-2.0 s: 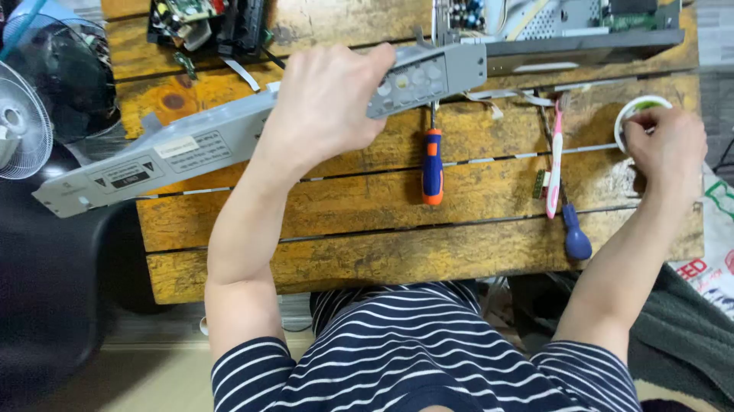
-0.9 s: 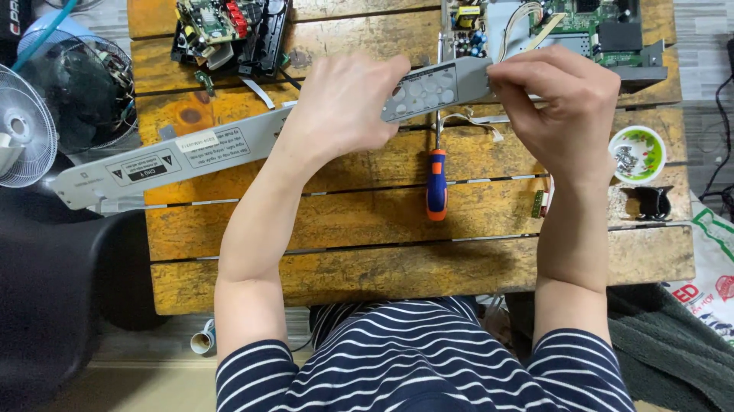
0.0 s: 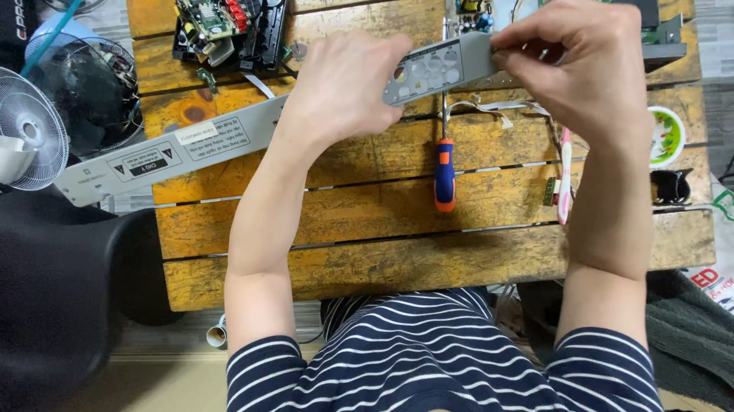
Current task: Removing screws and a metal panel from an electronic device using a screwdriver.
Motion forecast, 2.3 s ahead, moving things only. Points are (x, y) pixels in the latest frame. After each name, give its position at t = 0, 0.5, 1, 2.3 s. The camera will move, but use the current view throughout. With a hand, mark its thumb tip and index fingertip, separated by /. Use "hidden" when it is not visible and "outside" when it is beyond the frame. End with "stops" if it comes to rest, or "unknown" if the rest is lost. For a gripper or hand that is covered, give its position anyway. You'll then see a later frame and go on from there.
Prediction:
left hand: (388, 106)/(381, 72) (391, 104)/(380, 70) (388, 102)/(382, 71) (392, 97)/(404, 45)
right hand: (497, 48)/(493, 41) (500, 49)/(493, 39) (569, 63)/(577, 49) (450, 180)/(432, 165)

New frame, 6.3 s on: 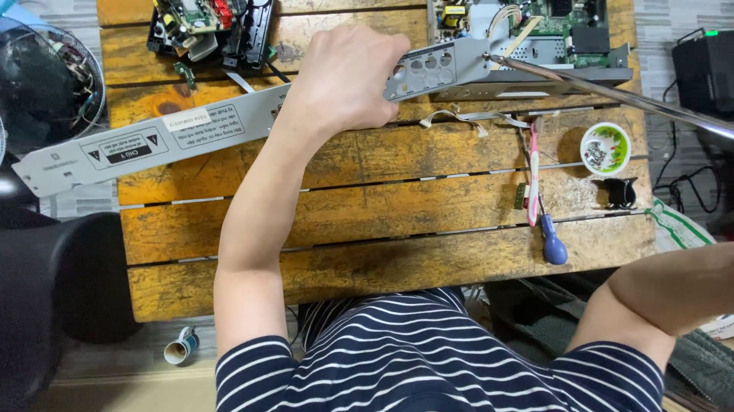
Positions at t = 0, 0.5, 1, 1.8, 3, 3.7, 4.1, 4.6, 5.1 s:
gray metal chassis with rear panel: (262, 116) (270, 148) (282, 186) (273, 171) (274, 158) stops
blue and orange screwdriver: hidden hidden (630, 309) (624, 286) (616, 286) (613, 284) stops
small silver screw: (486, 56) (486, 85) (464, 147) (455, 253) (468, 115) stops
left hand: (386, 104)/(380, 73) (386, 122)/(381, 97) (371, 168)/(380, 142) (369, 151)/(367, 128) (357, 142)/(370, 122) (366, 144)/(372, 123) (353, 140)/(372, 125) (358, 143)/(371, 126) (361, 142)/(371, 123)

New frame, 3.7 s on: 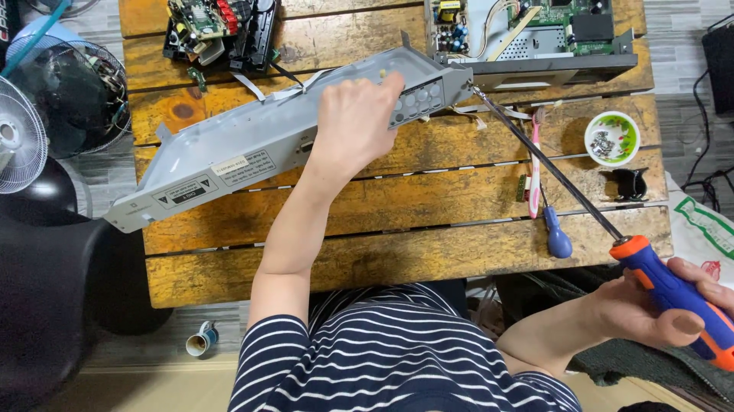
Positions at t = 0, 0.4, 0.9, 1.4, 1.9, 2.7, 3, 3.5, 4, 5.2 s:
gray metal chassis with rear panel: (284, 128) (285, 127) (285, 125) (285, 125) (287, 126) (290, 127) (296, 133) (314, 145) stops
blue and orange screwdriver: (637, 255) (635, 251) (636, 252) (634, 253) (632, 253) (627, 255) (635, 252) (637, 245) (637, 245) (616, 244)
small silver screw: (471, 86) (472, 85) (476, 86) (474, 88) (471, 88) (485, 83) (483, 88) (500, 114) (497, 116) (477, 122)
left hand: (377, 122)/(383, 99) (364, 117)/(382, 100) (369, 120)/(381, 101) (373, 119)/(382, 99) (370, 121)/(383, 94) (372, 121)/(383, 105) (385, 128)/(384, 111) (393, 144)/(404, 150) (426, 158)/(397, 153) (466, 128)/(471, 119)
right hand: (702, 322)/(710, 286) (698, 318)/(704, 284) (699, 318)/(708, 286) (696, 319)/(707, 286) (695, 319)/(705, 286) (678, 325)/(702, 298) (700, 316)/(705, 283) (699, 285)/(692, 270) (699, 284)/(686, 267) (678, 282)/(670, 265)

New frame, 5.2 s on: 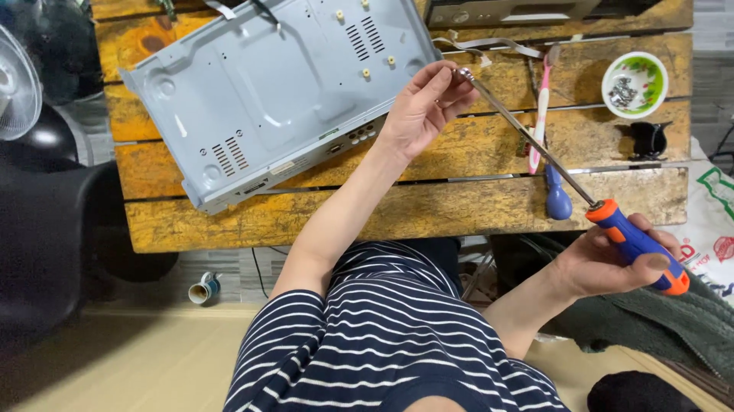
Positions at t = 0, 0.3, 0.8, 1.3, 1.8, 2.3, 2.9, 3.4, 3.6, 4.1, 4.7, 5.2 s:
blue and orange screwdriver: (607, 215) (608, 215) (605, 218) (603, 218) (590, 217) (562, 217) (526, 214) (504, 220) (504, 220) (504, 219) (498, 218) (482, 227)
small silver screw: (461, 71) (461, 74) (449, 80) (443, 81) (436, 79) (425, 76) (440, 66) (441, 67) (442, 66) (440, 66) (444, 76) (444, 87)
left hand: (449, 78)/(454, 68) (441, 77)/(448, 68) (437, 79)/(446, 72) (435, 80)/(443, 76) (428, 76)/(436, 73) (421, 70)/(427, 69) (431, 63)/(439, 61) (433, 58)/(442, 58) (434, 58)/(443, 59) (437, 58)/(445, 58) (442, 64)/(449, 66) (444, 78)/(451, 78)
right hand: (666, 259)/(663, 240) (667, 255)/(658, 240) (667, 260)/(658, 241) (668, 262)/(655, 243) (637, 263)/(644, 239) (576, 273)/(631, 261) (530, 240)/(538, 206) (498, 232)/(510, 214) (498, 231)/(507, 215) (500, 231)/(510, 213) (495, 230)/(505, 212) (473, 233)/(481, 206)

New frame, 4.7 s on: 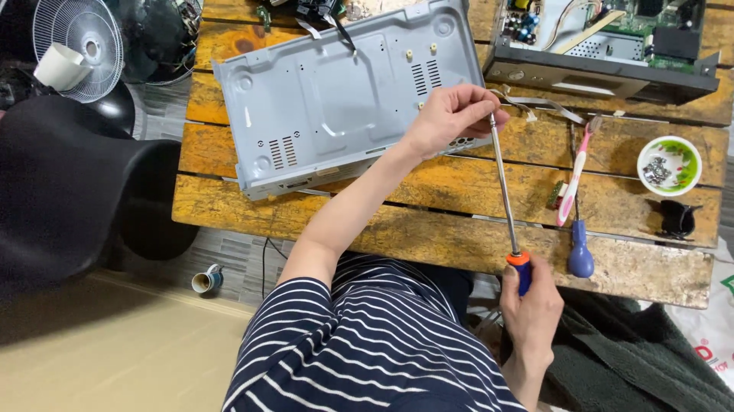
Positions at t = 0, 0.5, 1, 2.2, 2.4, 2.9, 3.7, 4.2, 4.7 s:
blue and orange screwdriver: (517, 259) (500, 264) (497, 264) (510, 269) (517, 275) (512, 276) (517, 271) (521, 266) (520, 265)
small silver screw: (492, 116) (490, 125) (487, 129) (517, 131) (521, 133) (508, 147) (494, 136) stops
left hand: (492, 105)/(498, 108) (492, 118)/(497, 119) (489, 122)/(496, 122) (490, 140)/(483, 103) (480, 151)/(471, 121) (469, 135)/(469, 122) (455, 131)/(476, 130) (464, 133)/(479, 131) (468, 133)/(481, 129)
right hand: (513, 268)/(525, 255) (490, 269)/(502, 245) (491, 266)/(495, 249) (504, 270)/(510, 253) (512, 276)/(518, 258) (507, 280)/(513, 260) (509, 271)/(517, 252) (511, 264)/(522, 244) (511, 265)/(522, 245)

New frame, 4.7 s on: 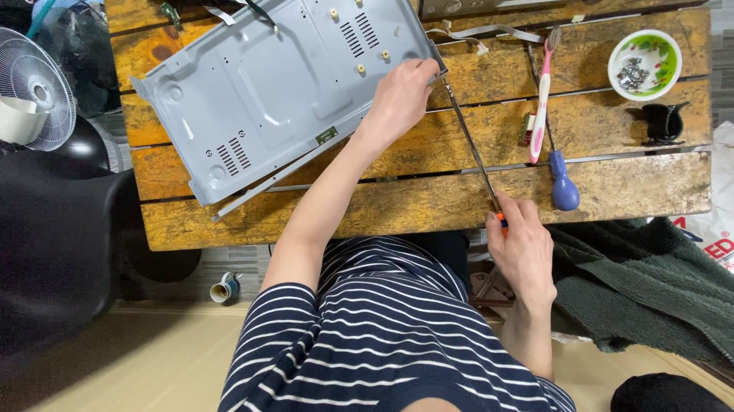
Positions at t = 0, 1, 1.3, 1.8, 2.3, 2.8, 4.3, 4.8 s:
gray metal chassis with rear panel: (284, 92) (285, 91) (285, 91) (285, 91) (283, 91) (281, 93) (266, 80) (267, 86)
blue and orange screwdriver: (500, 215) (498, 211) (498, 211) (502, 208) (500, 206) (506, 209) (514, 195) (527, 185)
left hand: (420, 86)/(431, 78) (416, 85)/(430, 80) (408, 88)/(435, 78) (404, 92)/(429, 90) (416, 87)/(429, 82) (422, 82)/(428, 78) (409, 67)/(424, 64) (416, 68)/(427, 65)
right hand: (491, 217)/(499, 193) (489, 214)/(497, 189) (488, 214)/(497, 189) (492, 212)/(504, 184) (491, 210)/(503, 183) (491, 215)/(507, 190) (493, 206)/(532, 177) (523, 194)/(543, 172)

